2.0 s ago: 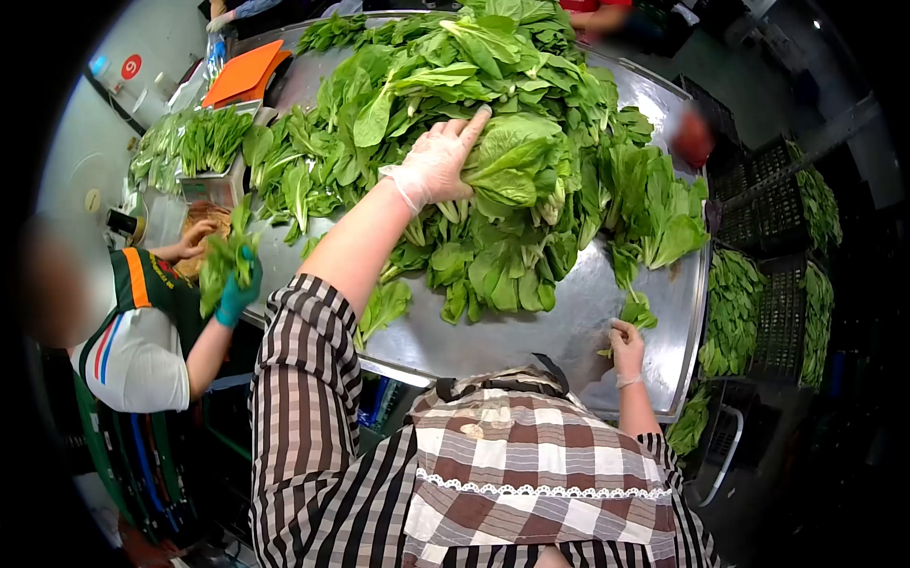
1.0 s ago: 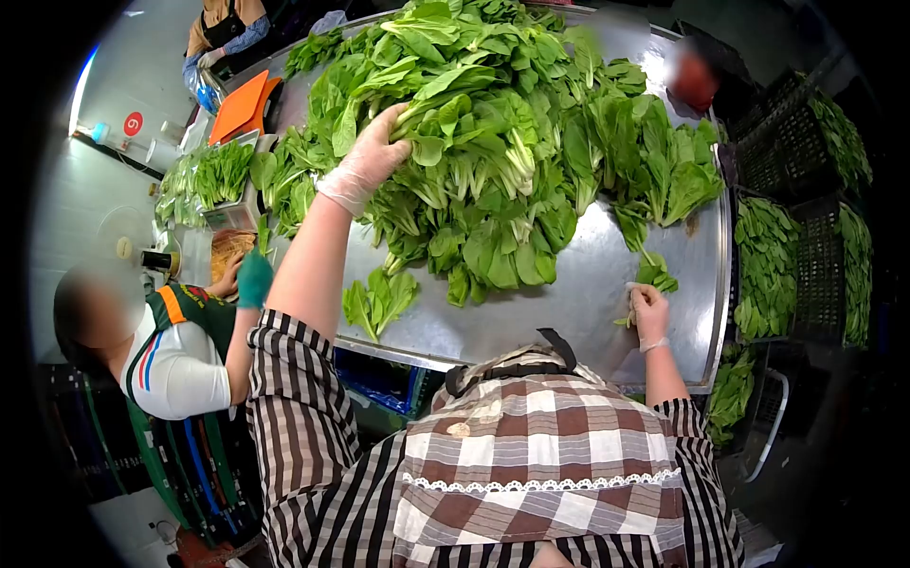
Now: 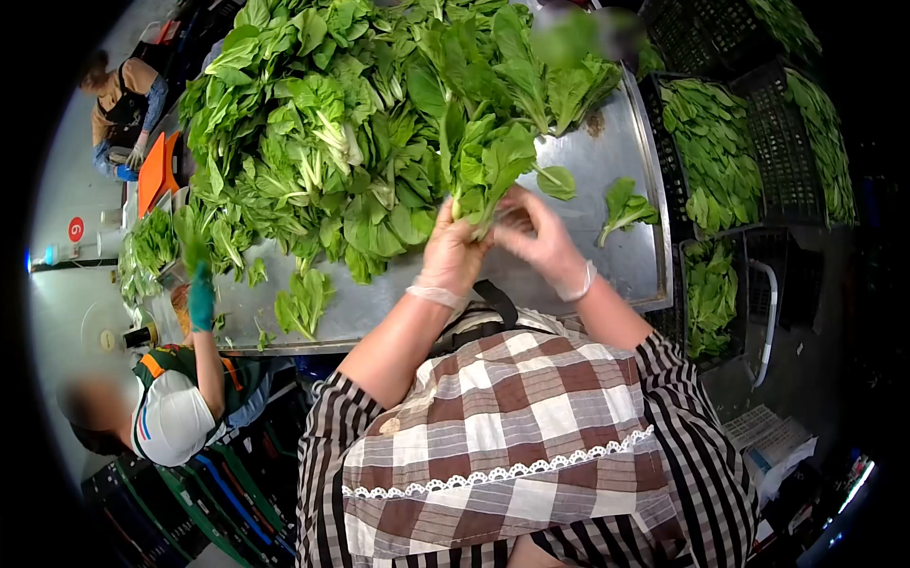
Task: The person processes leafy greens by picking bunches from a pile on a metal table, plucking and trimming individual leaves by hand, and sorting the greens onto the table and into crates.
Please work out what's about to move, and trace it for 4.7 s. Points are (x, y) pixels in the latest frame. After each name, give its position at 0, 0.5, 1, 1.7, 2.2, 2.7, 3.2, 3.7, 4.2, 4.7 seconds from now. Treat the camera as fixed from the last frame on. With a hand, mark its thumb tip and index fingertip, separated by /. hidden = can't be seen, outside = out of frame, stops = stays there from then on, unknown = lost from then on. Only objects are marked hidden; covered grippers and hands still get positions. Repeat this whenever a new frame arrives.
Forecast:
bunch of leafy greens: (481, 163) (506, 187) (489, 186) (503, 197) (433, 244) (453, 254) (420, 240) (436, 227) stops
small bok choy plant: hidden hidden hidden (500, 174) (500, 174) (500, 174) (512, 174) (459, 200) hidden hidden
left hand: (476, 218)/(466, 187) (467, 259)/(468, 252) (467, 264)/(472, 258) (493, 252)/(491, 240) (472, 263)/(473, 253) (484, 257)/(482, 243) (456, 251)/(452, 236) (473, 249)/(470, 236) stops
right hand: (497, 235)/(503, 189) (521, 245)/(520, 236) (522, 202)/(525, 181) (513, 249)/(514, 245) (491, 268)/(493, 259) (506, 241)/(499, 245) (526, 216)/(538, 212) (492, 262)/(500, 256) (489, 254)/(486, 252) (483, 252)/(482, 248)

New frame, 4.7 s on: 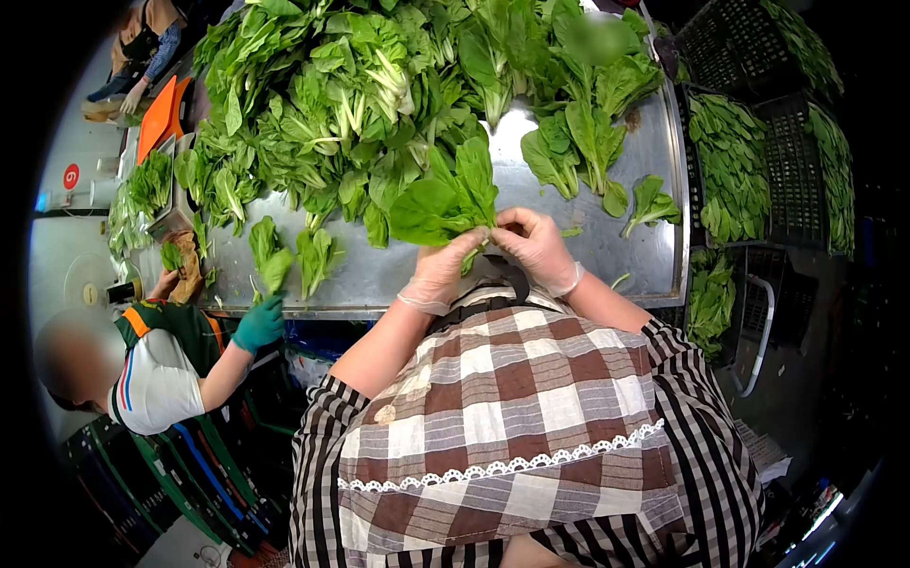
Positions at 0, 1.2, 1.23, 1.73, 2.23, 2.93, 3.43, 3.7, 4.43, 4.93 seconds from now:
bunch of leafy greens: (445, 203) (440, 200) (440, 200) (432, 194) (401, 202) (413, 217) (416, 208) (417, 212) (420, 206) (452, 215)
slender bok choy plant: (547, 163) (547, 163) (547, 163) (547, 163) (547, 163) (544, 157) (526, 169) (489, 174) (463, 189) hidden
left hand: (481, 232)/(476, 210) (472, 226)/(475, 209) (473, 226)/(475, 209) (478, 249)/(481, 223) (450, 225)/(455, 212) (460, 223)/(452, 205) (467, 219)/(458, 202) (469, 227)/(463, 208) (470, 231)/(473, 223) (489, 238)/(489, 225)
right hand: (494, 232)/(493, 228) (494, 225)/(500, 222) (494, 225)/(501, 221) (482, 231)/(491, 224) (476, 232)/(472, 222) (561, 194)/(571, 186) (550, 204)/(550, 207) (522, 220)/(516, 221) (485, 224)/(479, 233) (487, 220)/(488, 228)

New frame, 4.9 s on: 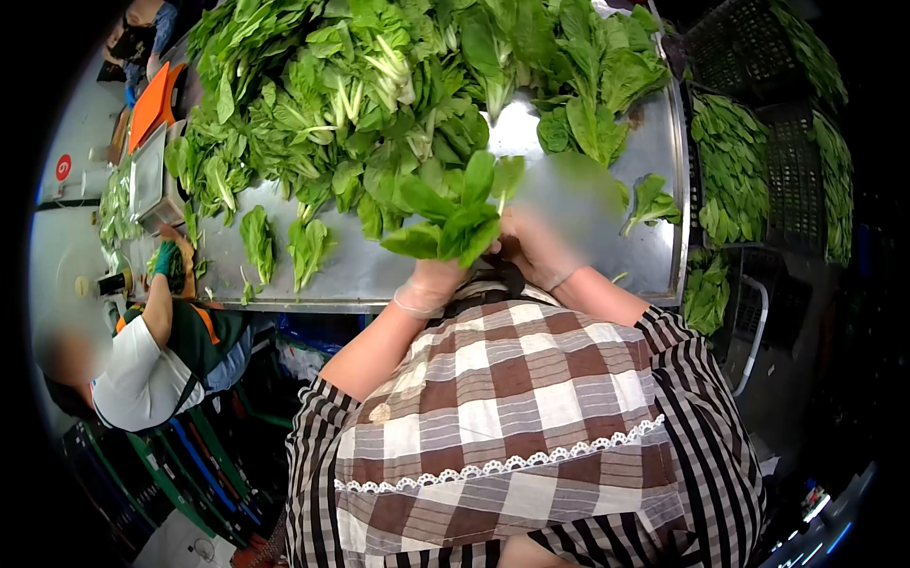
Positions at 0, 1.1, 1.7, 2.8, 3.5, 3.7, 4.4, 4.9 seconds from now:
bunch of leafy greens: (452, 213) (416, 207) (424, 203) (417, 197) (297, 248) (305, 244) (313, 253) (313, 253)
dark bok choy plant: (556, 133) (482, 170) (479, 177) hidden hidden hidden hidden hidden
handful of plucked leaves: hidden hidden hidden (501, 224) (493, 191) (497, 197) (727, 258) hidden
left hand: (490, 237)/(491, 224) (467, 223)/(462, 211) (471, 228)/(462, 207) (468, 220)/(469, 210) (308, 273)/(286, 265) (315, 276)/(295, 270) (427, 265)/(424, 216) (475, 235)/(482, 199)
right hand: (489, 218)/(490, 226) (498, 227)/(506, 220) (481, 236)/(487, 232) (479, 231)/(488, 214) (489, 231)/(493, 221) (495, 233)/(497, 227) (701, 279)/(697, 280) (590, 176)/(601, 170)

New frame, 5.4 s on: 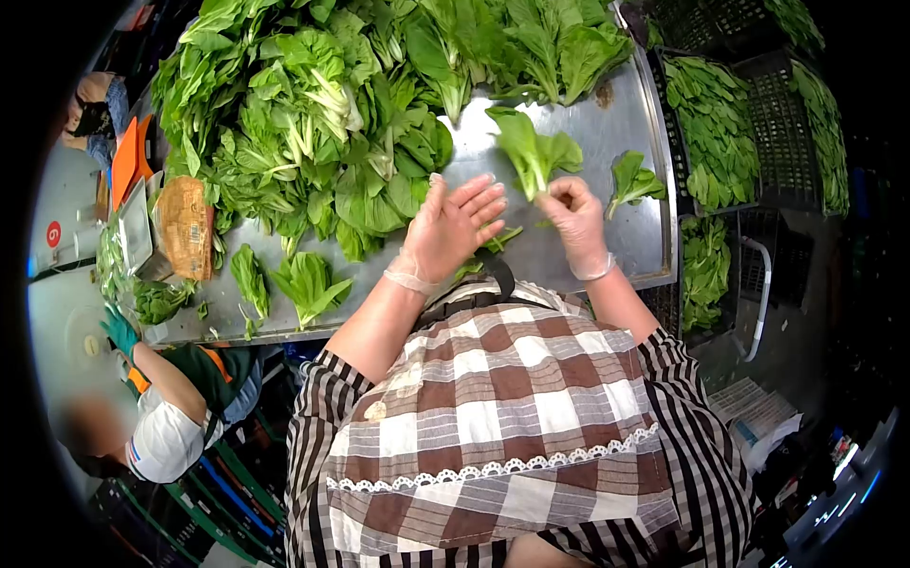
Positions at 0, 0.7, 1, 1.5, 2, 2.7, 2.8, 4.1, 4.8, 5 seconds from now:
broad bok choy plant: (533, 153) (451, 175) (431, 171) (454, 162) (439, 178) (432, 178) (433, 175) (430, 195) (428, 207) (434, 208)
two-leaf sprig: hidden (535, 137) (535, 137) (535, 137) (535, 137) (535, 137) (535, 137) (535, 137) (526, 199) (524, 195)
loose leaf with white stalk: hidden hidden hidden hidden hidden hidden hidden (569, 179) (545, 227) (566, 225)
left hand: (436, 174)/(491, 180) (472, 206)/(479, 194) (466, 200)/(468, 189) (480, 210)/(473, 206) (471, 209)/(470, 203) (472, 219)/(470, 209) (474, 219)/(470, 208) (474, 217)/(472, 206) stops
right hand: (539, 197)/(547, 196) (504, 241)/(508, 231) (521, 229)/(523, 209) (501, 208)/(501, 207) (503, 228)/(506, 225) (480, 212)/(476, 214) (483, 212)/(483, 214) (494, 211)/(495, 217) (555, 203)/(551, 196) (610, 206)/(616, 200)

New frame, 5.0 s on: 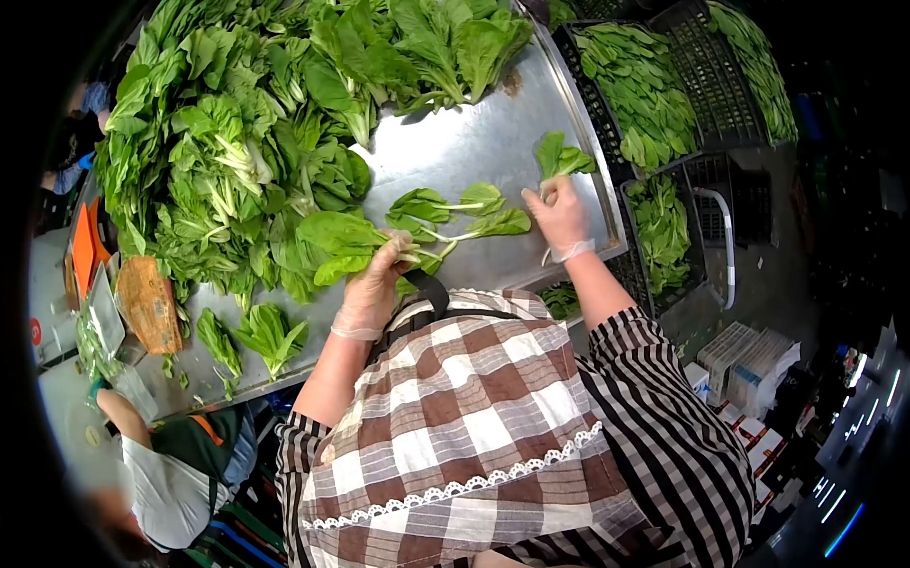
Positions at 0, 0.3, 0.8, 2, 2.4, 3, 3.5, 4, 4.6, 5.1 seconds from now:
broad bok choy plant: (348, 244) (312, 262) (250, 343) (260, 330) (260, 330) hidden hidden hidden hidden hidden
large bok choy plant: (348, 94) (348, 94) (348, 94) (356, 121) (405, 182) (377, 194) (374, 203) (346, 224) (329, 232) (342, 224)
left hand: (394, 245)/(393, 233) (362, 257)/(363, 244) (277, 345)/(272, 335) (288, 338)/(265, 325) (410, 249)/(400, 237) (393, 250)/(392, 249) (406, 252)/(390, 247) (392, 255)/(387, 241) (377, 256)/(380, 238) (402, 264)/(399, 242)
right hand: (533, 195)/(539, 187) (500, 208)/(506, 188) (415, 249)/(406, 242) (386, 177)/(385, 181) (410, 254)/(408, 248) (402, 260)/(403, 245) (412, 255)/(413, 241) (411, 252)/(402, 238) (402, 260)/(401, 236) (391, 240)/(399, 224)

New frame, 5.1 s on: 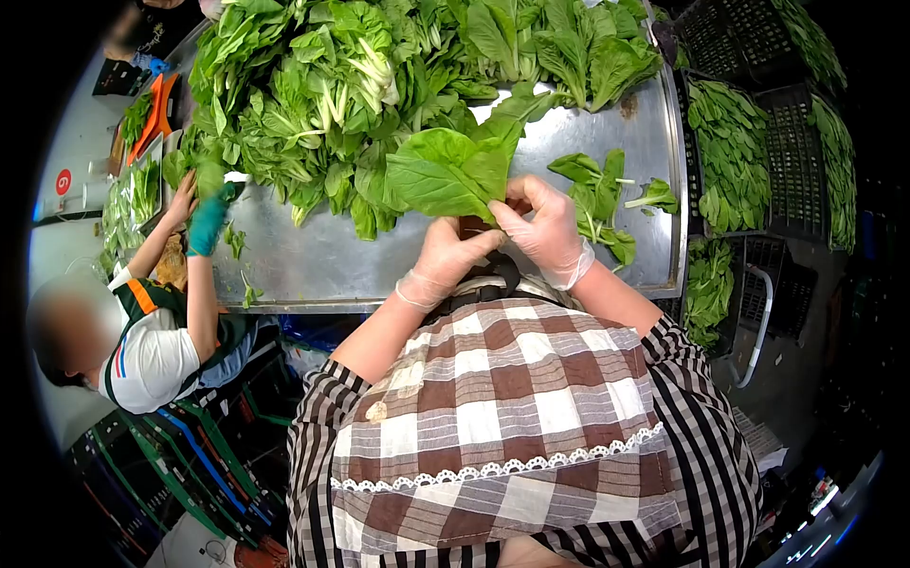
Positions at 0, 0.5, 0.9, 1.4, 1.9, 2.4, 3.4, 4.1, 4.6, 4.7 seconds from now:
large bok choy plant: (455, 173) (465, 174) (471, 175) (460, 174) (469, 183) (478, 185) (459, 176) (474, 166) (431, 179) (388, 185)
left hand: (494, 233)/(495, 211) (478, 219)/(480, 199) (476, 215)/(480, 202) (464, 211)/(467, 196) (469, 210)/(477, 198) (470, 213)/(477, 199) (489, 229)/(498, 210) (484, 216)/(478, 197) (460, 212)/(470, 203) (437, 218)/(441, 204)
right hand: (495, 206)/(507, 195) (513, 202)/(513, 187) (518, 203)/(514, 188) (494, 245)/(490, 227) (551, 240)/(543, 218) (566, 240)/(554, 212) (504, 228)/(491, 236) (499, 220)/(489, 237) (489, 250)/(494, 248) (491, 247)/(494, 236)

